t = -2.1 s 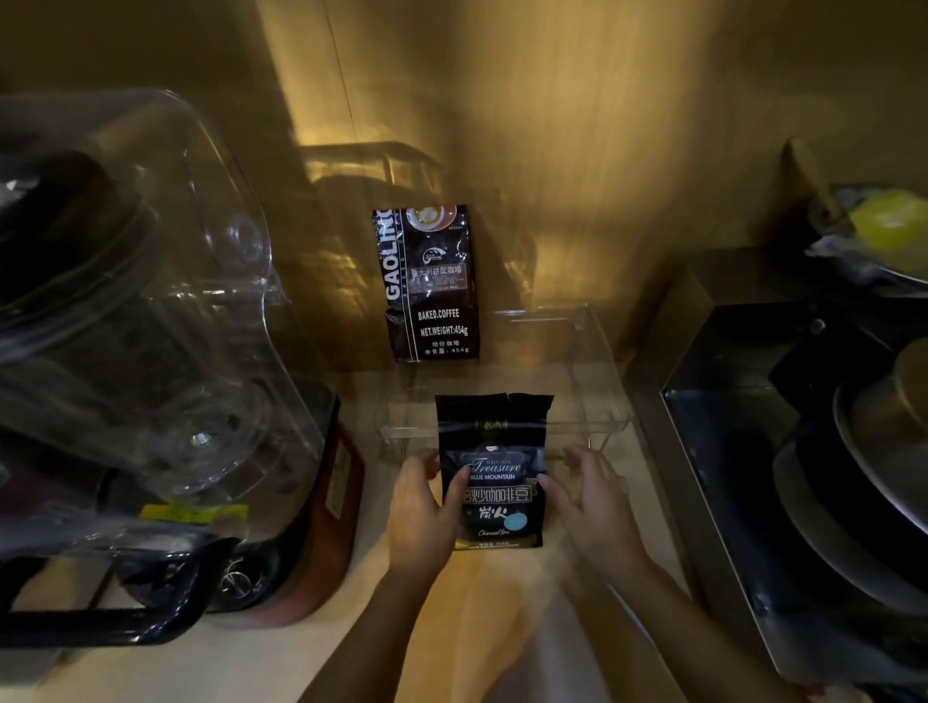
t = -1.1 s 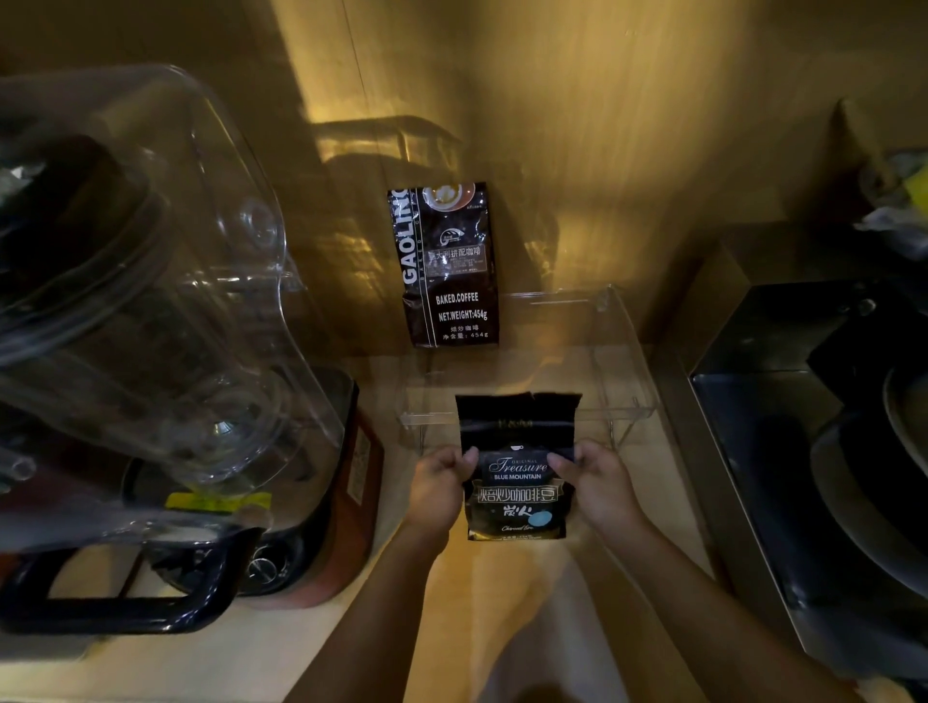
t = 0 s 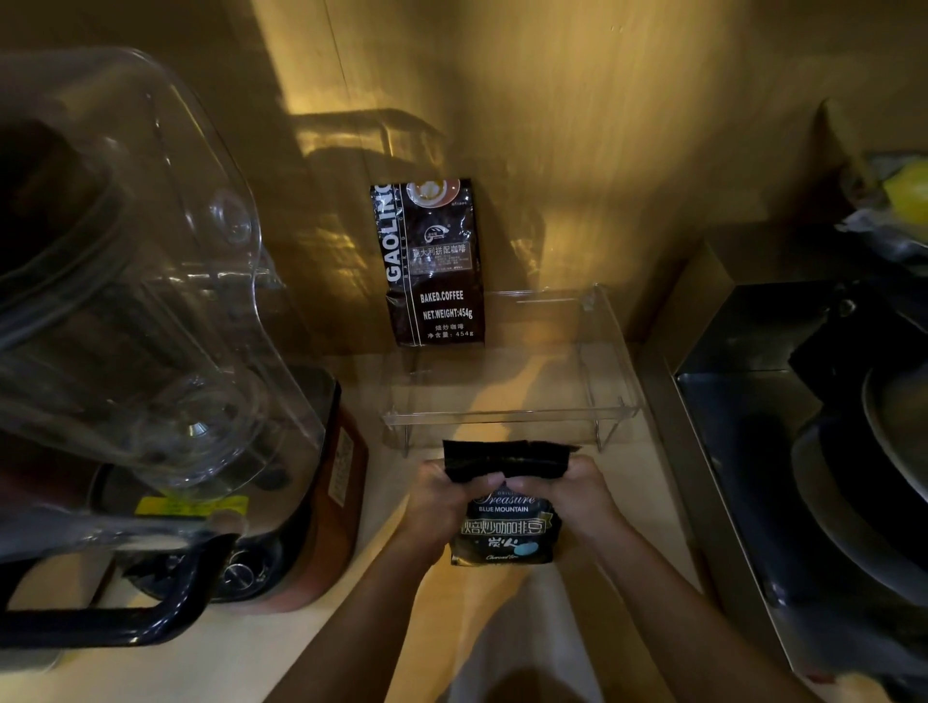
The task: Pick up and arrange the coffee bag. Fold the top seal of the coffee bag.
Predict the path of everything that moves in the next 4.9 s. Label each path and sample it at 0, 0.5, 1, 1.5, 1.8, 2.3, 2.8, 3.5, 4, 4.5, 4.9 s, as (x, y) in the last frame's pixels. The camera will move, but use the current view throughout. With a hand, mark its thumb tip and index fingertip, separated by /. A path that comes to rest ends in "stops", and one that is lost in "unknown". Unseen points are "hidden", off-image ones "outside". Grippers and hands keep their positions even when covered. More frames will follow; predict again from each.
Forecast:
black Treasure Blue Mountain coffee bag: (505, 512) (504, 508) (507, 515) (507, 482) (505, 494) (509, 489) (512, 489) (508, 485) (511, 496) stops
left hand: (501, 476)/(500, 464) (481, 471)/(478, 446) (496, 449)/(496, 440) (497, 415)/(504, 415) (502, 422)/(509, 419) (489, 469)/(493, 453) (491, 459)/(497, 450) (467, 445)/(445, 438) (503, 465)/(508, 431) (493, 466)/(491, 421) (482, 454)/(486, 427)
right hand: (503, 487)/(513, 465) (525, 467)/(515, 454) (515, 454)/(519, 438) (518, 425)/(523, 419) (515, 426)/(518, 420) (513, 413)/(521, 414) (520, 412)/(525, 411) (556, 445)/(569, 418) (523, 467)/(518, 438) (541, 465)/(534, 424) (542, 457)/(541, 440)

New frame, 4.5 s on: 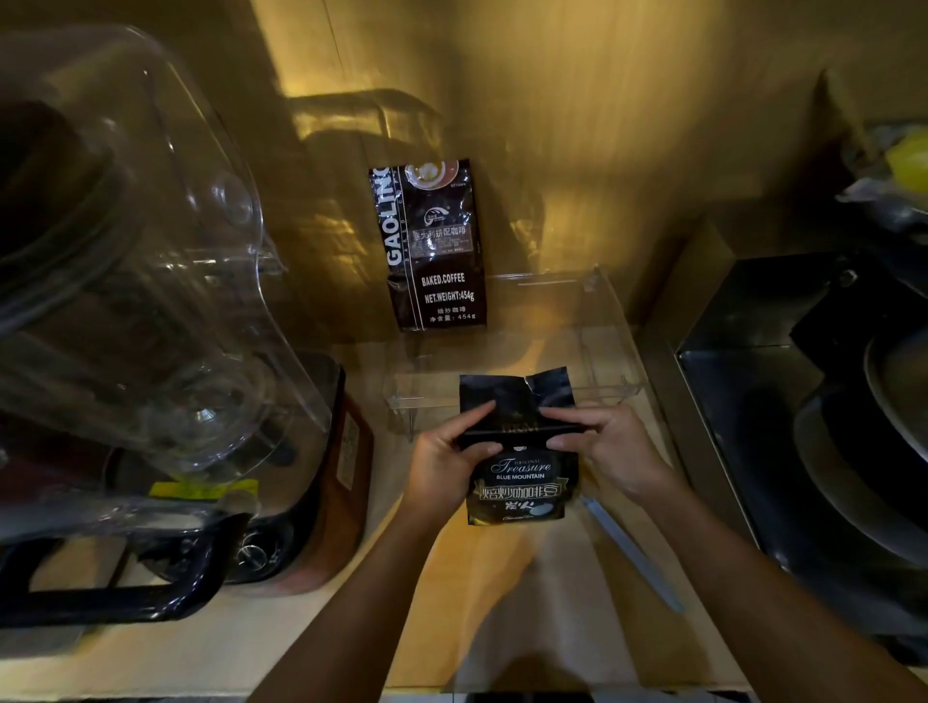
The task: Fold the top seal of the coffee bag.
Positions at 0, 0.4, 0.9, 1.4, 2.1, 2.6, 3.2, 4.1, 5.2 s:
black Treasure Blue Mountain coffee bag: (518, 473) (519, 469) (519, 477) (521, 484) (531, 485) stops
left hand: (498, 446)/(496, 401) (487, 434)/(491, 407) (489, 441)/(495, 432) (518, 441)/(522, 446) (548, 431)/(550, 431) (543, 431)/(545, 439) (549, 431)/(549, 437) (543, 433)/(551, 434) (516, 431)/(518, 437)
right hand: (547, 443)/(539, 403) (547, 435)/(546, 418) (547, 439)/(548, 427) (550, 450)/(553, 438) (553, 443)/(550, 438) (559, 436)/(559, 437) (564, 426)/(561, 446) (560, 437)/(562, 443) (549, 432)/(547, 431)

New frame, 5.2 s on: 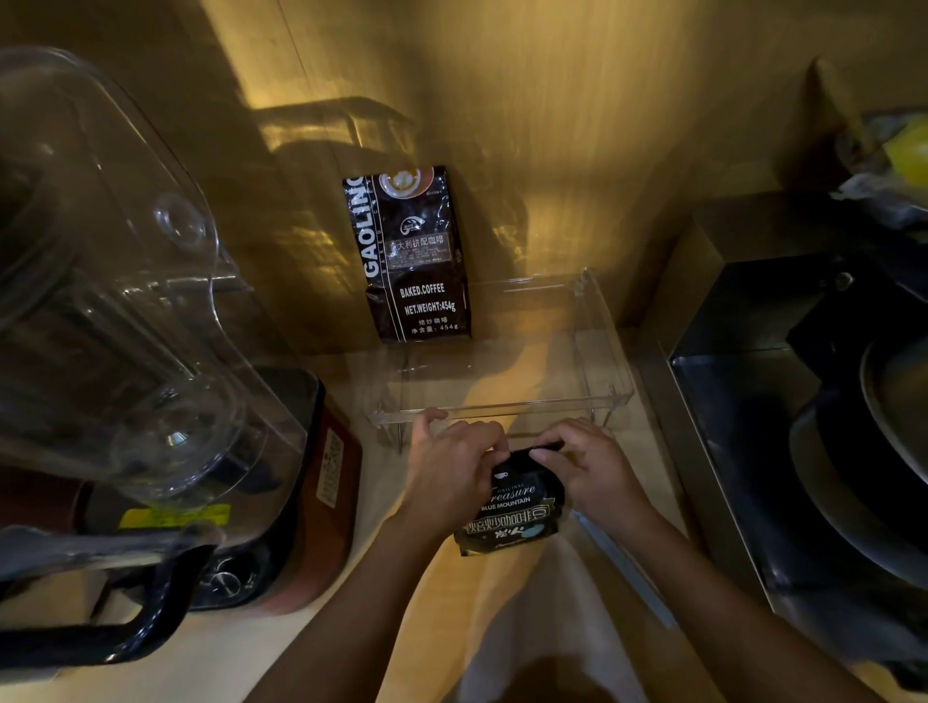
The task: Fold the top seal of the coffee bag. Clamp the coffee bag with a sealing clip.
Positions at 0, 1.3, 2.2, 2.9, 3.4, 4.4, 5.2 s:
light blue sealing clip: (625, 567) (625, 567) (625, 567) (625, 567) (601, 536) (587, 471) (579, 478)
left hand: (498, 447)/(500, 453) (457, 455)/(447, 464) (501, 453)/(507, 451) (526, 455)/(535, 455) (534, 453)/(538, 451) (542, 455)/(535, 456) (528, 448)/(525, 466)
right hand: (533, 447)/(531, 446) (518, 445)/(519, 450) (546, 457)/(541, 450) (538, 467)/(542, 464) (583, 553)/(602, 540) (570, 471)/(571, 463) (579, 490)/(580, 474)

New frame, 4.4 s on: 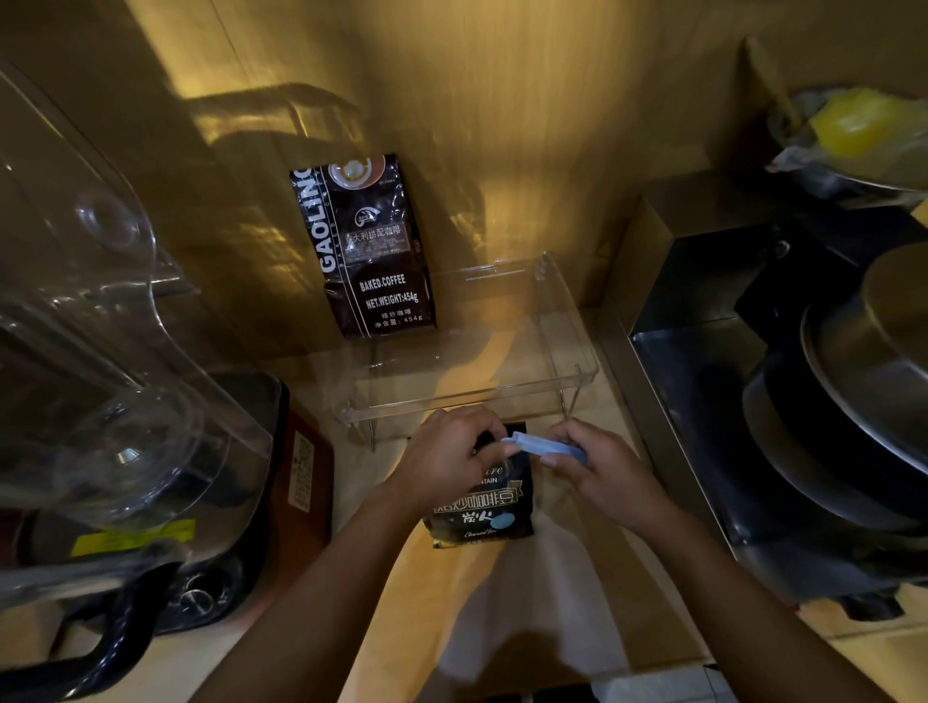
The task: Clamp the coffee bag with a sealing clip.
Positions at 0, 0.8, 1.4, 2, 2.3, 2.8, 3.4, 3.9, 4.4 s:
light blue sealing clip: (558, 449) (551, 457) (556, 454) (556, 450) (550, 447) (531, 449) (523, 440) (530, 436) (507, 446)
left hand: (515, 438)/(508, 439) (500, 433)/(498, 450) (492, 437)/(497, 442) (485, 443)/(492, 428) (489, 432)/(495, 433) (496, 436)/(501, 438) stops
right hand: (543, 452)/(543, 444) (553, 469)/(552, 453) (557, 474)/(557, 476) (557, 465)/(552, 453) (552, 457)/(553, 438) (526, 457)/(528, 443) (519, 456)/(521, 432) (541, 454)/(537, 432) (511, 460)/(512, 441)

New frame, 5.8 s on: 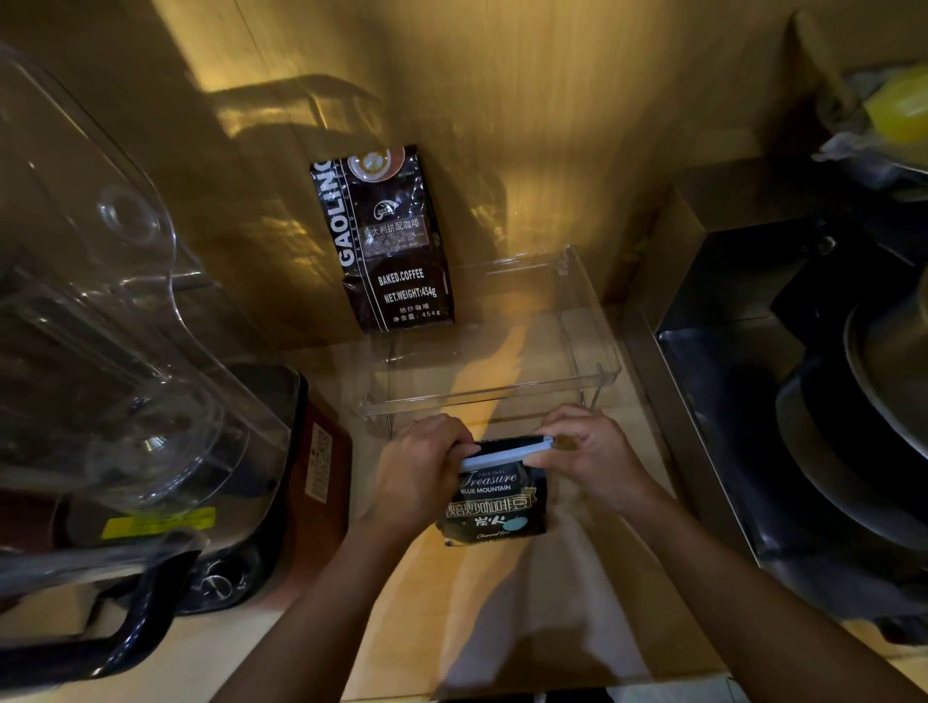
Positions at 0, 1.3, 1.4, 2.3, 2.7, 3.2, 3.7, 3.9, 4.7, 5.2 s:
black Treasure Blue Mountain coffee bag: (494, 494) (487, 494) (488, 494) (499, 500) (496, 497) (484, 500) (492, 498) (487, 501) (482, 498) (471, 506)
light blue sealing clip: (497, 457) (485, 452) (484, 450) (499, 456) (493, 457) (478, 465) (483, 460) (472, 469) (477, 464) (468, 462)
left hand: (474, 442)/(466, 450) (458, 462)/(455, 447) (461, 460)/(456, 446) (498, 459)/(500, 442) (487, 451)/(480, 434) (466, 471)/(461, 451) (474, 467)/(468, 449) (452, 478)/(451, 457) (445, 474)/(437, 464) (449, 469)/(443, 459)
right hand: (528, 457)/(528, 441) (516, 448)/(512, 427) (515, 442)/(515, 427) (522, 462)/(525, 454) (517, 466)/(516, 448) (509, 471)/(507, 451) (498, 469)/(494, 444) (502, 480)/(498, 456) (485, 475)/(488, 453) (457, 468)/(453, 450)

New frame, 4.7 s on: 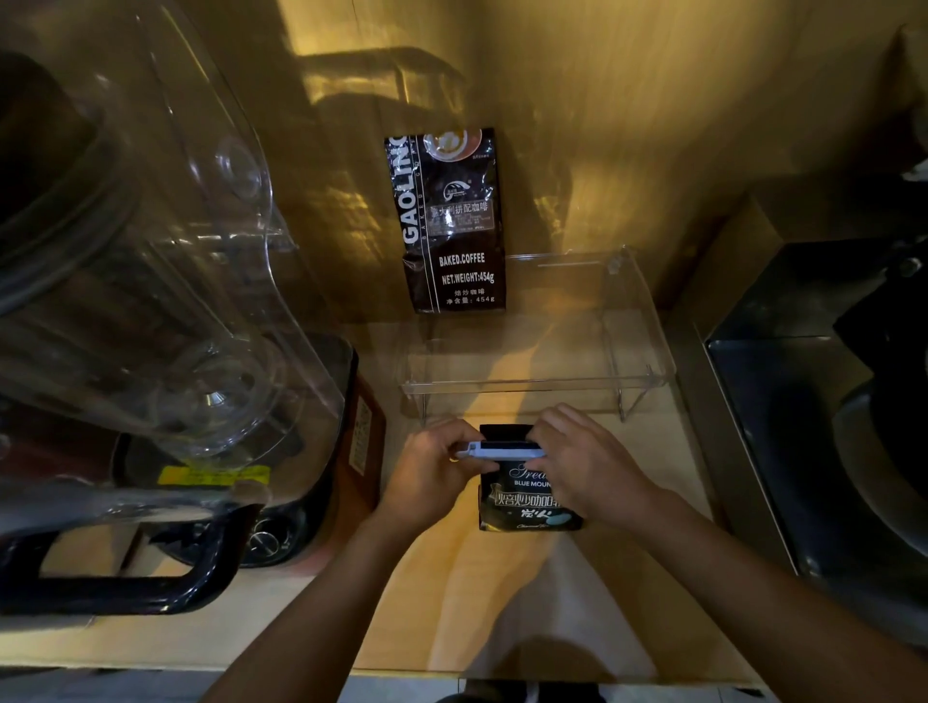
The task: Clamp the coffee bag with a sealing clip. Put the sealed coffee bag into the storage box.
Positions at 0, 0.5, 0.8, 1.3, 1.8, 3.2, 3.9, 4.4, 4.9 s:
black Treasure Blue Mountain coffee bag: (525, 486) (513, 493) (514, 491) (518, 488) (511, 497) (530, 498) (543, 489) (551, 474) (611, 284)
light blue sealing clip: (522, 452) (513, 449) (516, 448) (514, 445) (516, 452) (527, 458) (546, 451) (552, 432) (619, 218)
left hand: (490, 459)/(482, 448) (495, 454)/(489, 444) (486, 452)/(489, 442) (484, 445)/(488, 439) (491, 452)/(497, 447) (514, 491)/(507, 431) (520, 514)/(507, 442) (531, 521)/(520, 443) (574, 344)/(563, 240)
right hand: (529, 463)/(532, 443) (502, 454)/(498, 436) (513, 458)/(508, 445) (498, 447)/(502, 428) (514, 466)/(517, 453) (506, 468)/(508, 432) (560, 516)/(593, 432) (560, 517)/(593, 428) (620, 333)/(672, 226)

